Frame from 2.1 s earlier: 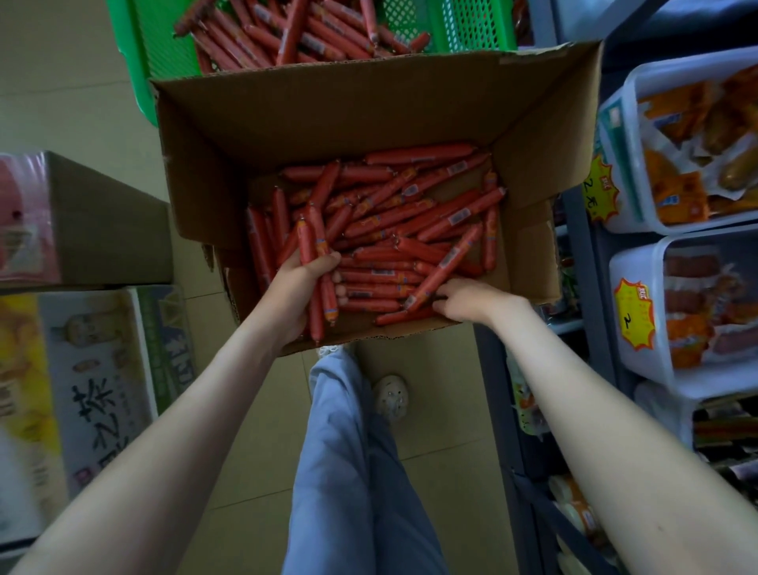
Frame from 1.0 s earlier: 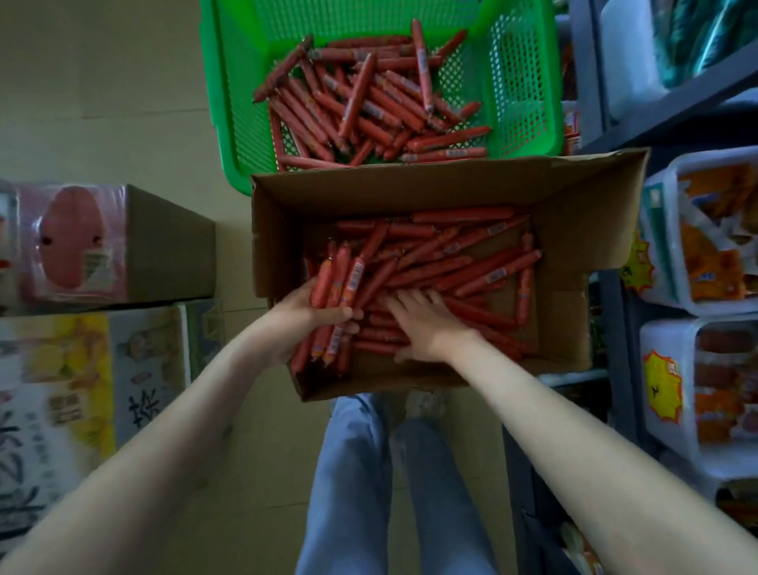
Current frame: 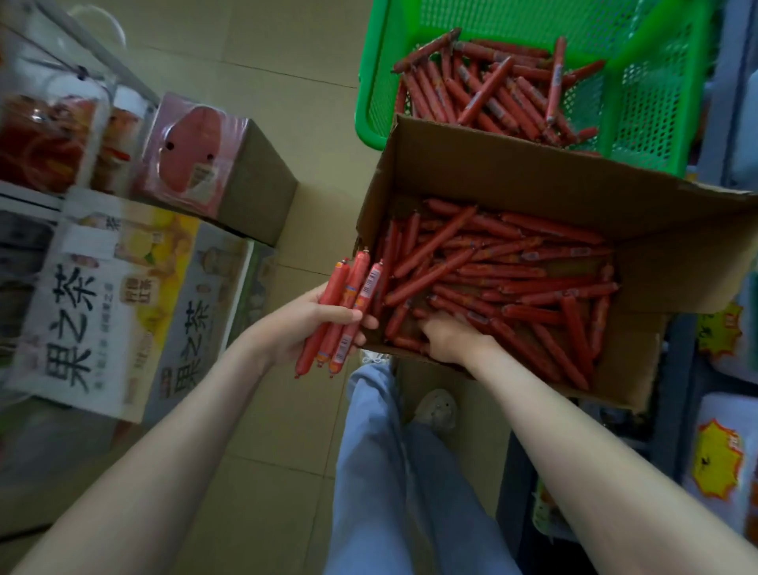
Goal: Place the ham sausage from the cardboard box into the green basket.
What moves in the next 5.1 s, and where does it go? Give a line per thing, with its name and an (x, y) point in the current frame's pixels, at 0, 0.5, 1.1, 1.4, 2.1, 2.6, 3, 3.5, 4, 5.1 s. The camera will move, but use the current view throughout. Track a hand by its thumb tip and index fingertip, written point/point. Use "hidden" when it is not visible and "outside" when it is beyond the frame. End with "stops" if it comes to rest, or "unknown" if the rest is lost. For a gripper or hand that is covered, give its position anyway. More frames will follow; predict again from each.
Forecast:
bunch of red ham sausages: (341, 313) (348, 306) (384, 265) (335, 259) (323, 273) (336, 281) (330, 276) (345, 287) (369, 298) (408, 278)
left hand: (362, 320)/(369, 296) (371, 313)/(378, 293) (403, 271)/(405, 250) (366, 258)/(362, 246) (350, 263)/(355, 250) (357, 274)/(363, 258) (350, 269)/(352, 253) (366, 282)/(370, 266) (388, 294)/(391, 281) (429, 273)/(426, 259)
right hand: (417, 341)/(413, 320) (439, 354)/(433, 328) (491, 293)/(506, 246) (405, 296)/(387, 254) (484, 304)/(477, 284) (430, 300)/(442, 286) (389, 291)/(375, 262) (465, 279)/(468, 275) (470, 270)/(463, 235) (484, 246)/(476, 241)

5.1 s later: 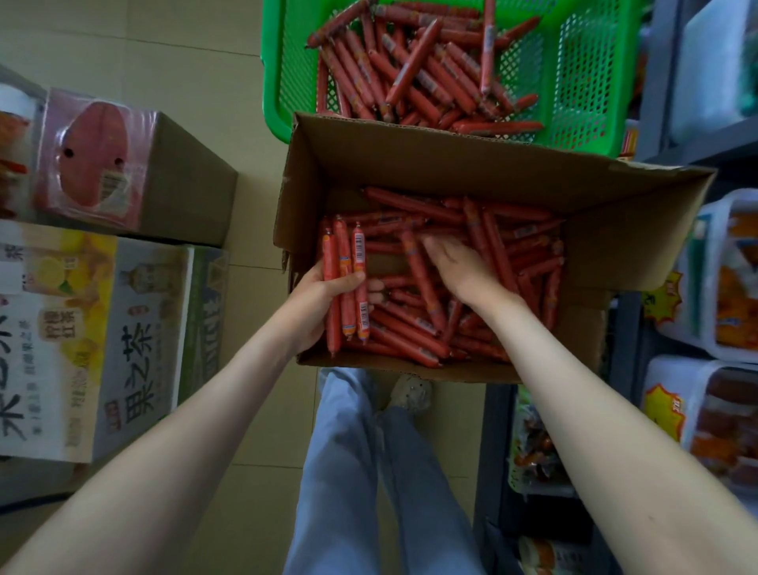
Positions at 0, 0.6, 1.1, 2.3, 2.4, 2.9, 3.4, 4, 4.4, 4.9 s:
bunch of red ham sausages: (346, 285) (341, 284) (332, 289) (342, 291) (352, 284) (430, 139) (436, 68) (419, 83) stops
red ham sausage: hidden hidden hidden (390, 250) (406, 251) (464, 133) (448, 47) stops
left hand: (366, 278)/(365, 260) (361, 276)/(360, 259) (348, 278)/(345, 264) (366, 282)/(362, 268) (379, 277)/(376, 259) (505, 92)/(502, 81) (462, 41)/(440, 16) (362, 272)/(367, 229) (388, 310)/(371, 262) (370, 311)/(359, 266)
right hand: (426, 239)/(419, 232) (419, 265)/(418, 242) (417, 283)/(396, 254) (421, 254)/(425, 241) (440, 243)/(432, 245) outside (602, 107)/(599, 78) (478, 257)/(506, 201) (455, 273)/(485, 256) (447, 295)/(456, 257)

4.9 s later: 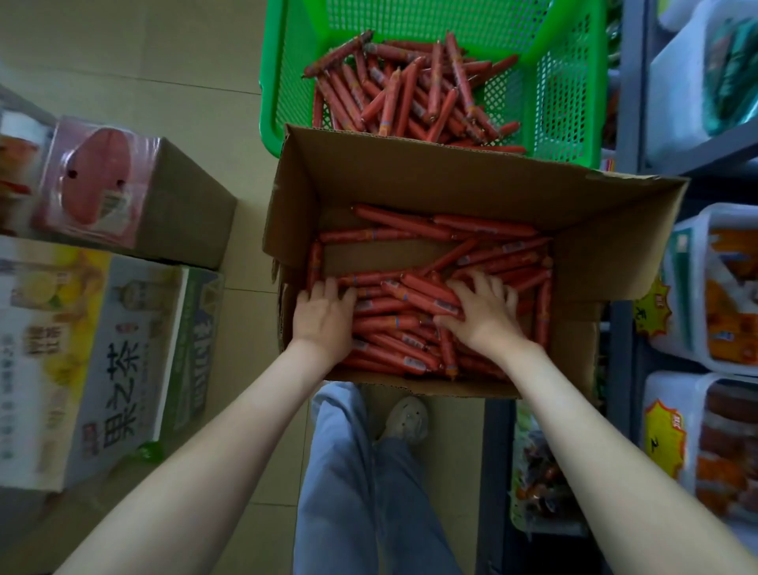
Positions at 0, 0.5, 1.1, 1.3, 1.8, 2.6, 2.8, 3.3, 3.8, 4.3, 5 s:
pair of red ham sausages: hidden hidden hidden hidden (413, 291) (439, 322) (411, 289) (370, 274) (365, 258) (373, 264) (431, 264)
left hand: (361, 325)/(350, 281) (391, 277)/(378, 224) (386, 303)/(361, 285) (375, 287)/(371, 256) (376, 289)/(395, 266) (408, 313)/(426, 296) (404, 302)/(401, 280) (389, 299)/(389, 291) (384, 280)/(381, 272) (392, 286)/(392, 280) (443, 280)/(443, 263)
right hand: (438, 309)/(446, 272) (424, 256)/(414, 235) (418, 239)/(410, 224) (421, 273)/(405, 250) (481, 278)/(474, 235) (460, 304)/(452, 302) (494, 275)/(487, 274) (502, 333)/(525, 321) (457, 292)/(445, 304) (468, 345)/(502, 313) (485, 319)/(492, 270)

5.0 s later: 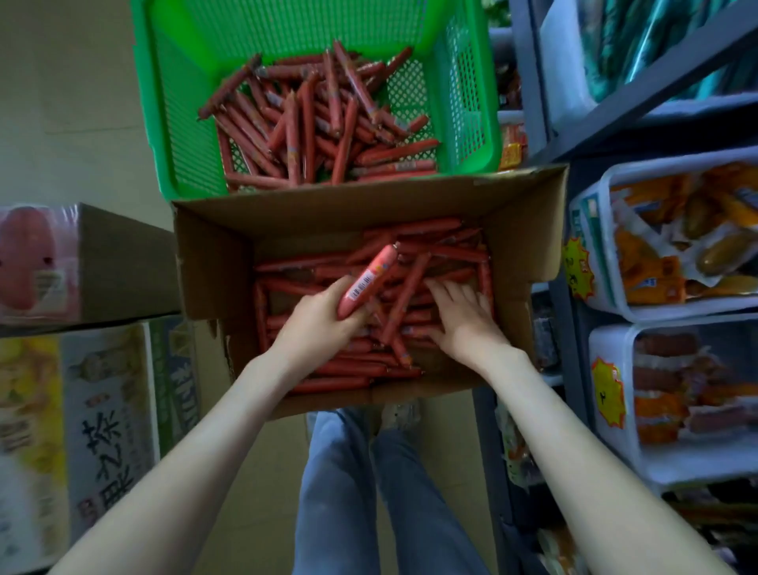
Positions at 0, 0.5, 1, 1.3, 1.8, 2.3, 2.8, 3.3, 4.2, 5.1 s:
pair of red ham sausages: (367, 280) (362, 104) (325, 133) stops
red ham sausage: hidden hidden hidden hidden hidden (356, 327) (352, 304) (310, 293) (287, 300) (389, 311)
left hand: (369, 304)/(367, 286) (344, 118)/(321, 84) (384, 284)/(394, 248) (336, 371)/(328, 302) (351, 342)/(345, 297) (338, 337)/(342, 316) (321, 329)/(305, 306) (305, 299)/(282, 299) (289, 306)/(263, 295) (366, 336)/(359, 309)
right hand: (427, 322)/(425, 272) (424, 159)/(417, 147) (420, 325)/(406, 257) (402, 330)/(384, 281) (433, 329)/(427, 286) (396, 366)/(372, 314) (427, 326)/(422, 283) (377, 366)/(362, 313) (370, 355)/(367, 338) (397, 308)/(395, 304)

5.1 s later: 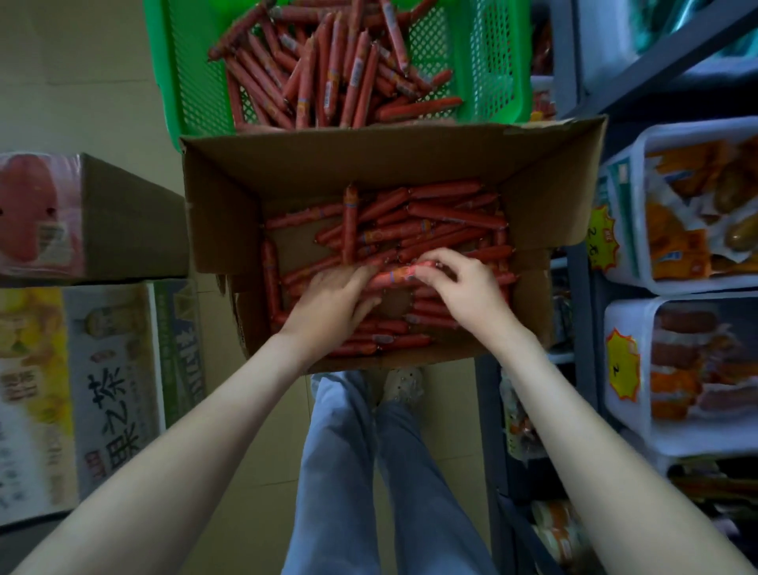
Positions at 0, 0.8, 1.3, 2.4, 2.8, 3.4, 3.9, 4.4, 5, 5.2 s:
red ham sausage: (400, 277) (354, 73) stops
handful of red ham sausages: hidden hidden hidden (372, 271) (365, 268) (325, 231) (363, 271) (424, 283) (401, 290) (438, 296)
red ham sausage: hidden hidden hidden hidden hidden (424, 252) (411, 263) (460, 279) (429, 289) (425, 299)
left hand: (379, 296)/(372, 270) (400, 70)/(407, 37) (381, 257)/(408, 218) (341, 276)/(349, 242) (346, 280)/(335, 255) (340, 256)/(324, 227) (388, 273)/(387, 264) (448, 279)/(449, 273) (409, 334)/(425, 305) (409, 341)/(435, 300)
right hand: (414, 267)/(411, 264) (449, 165)/(440, 170) (447, 246)/(450, 200) (442, 256)/(443, 215) (441, 256)/(447, 215) (445, 252)/(439, 227) (403, 236)/(404, 230) (452, 265)/(450, 246) (373, 288)/(430, 252) (412, 280)/(422, 257)

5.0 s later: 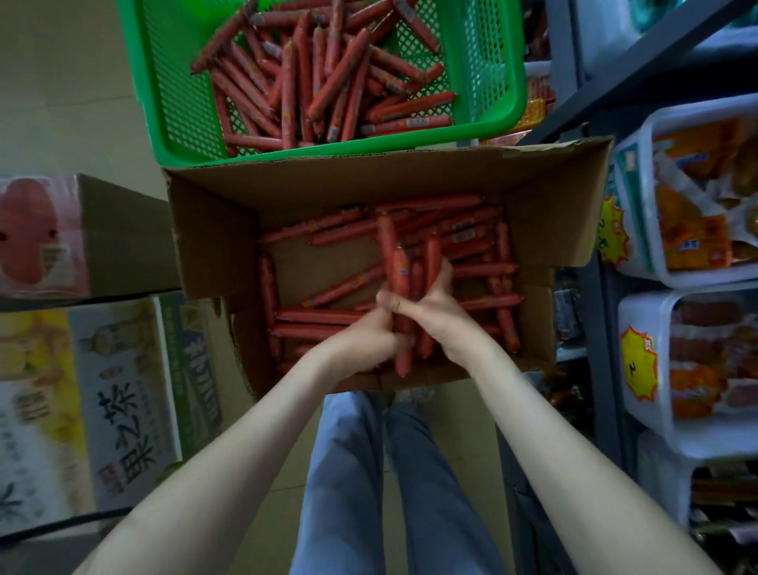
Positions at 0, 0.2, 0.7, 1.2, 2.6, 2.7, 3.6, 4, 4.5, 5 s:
handful of red ham sausages: (400, 296) (441, 299) (488, 299) (462, 304) (338, 302) (329, 302) (289, 287) stops
red ham sausage: (430, 294) (426, 303) (464, 297) (425, 307) hidden hidden hidden hidden hidden hidden
left hand: (410, 342)/(426, 311) (411, 350)/(436, 305) (340, 366)/(358, 296) (342, 343)/(341, 311) (351, 281)/(355, 279) (343, 284)/(345, 272) (381, 314)/(377, 264) (356, 321)/(346, 279) (398, 355)/(383, 261) (389, 343)/(385, 274)
right hand: (369, 297)/(430, 255) (412, 285)/(422, 260) (459, 270)/(465, 261) (435, 277)/(430, 275) (334, 252)/(353, 239) (327, 262)/(345, 249) (464, 313)/(469, 245) (462, 307)/(468, 277) (464, 310)/(466, 279) (439, 312)/(448, 259)

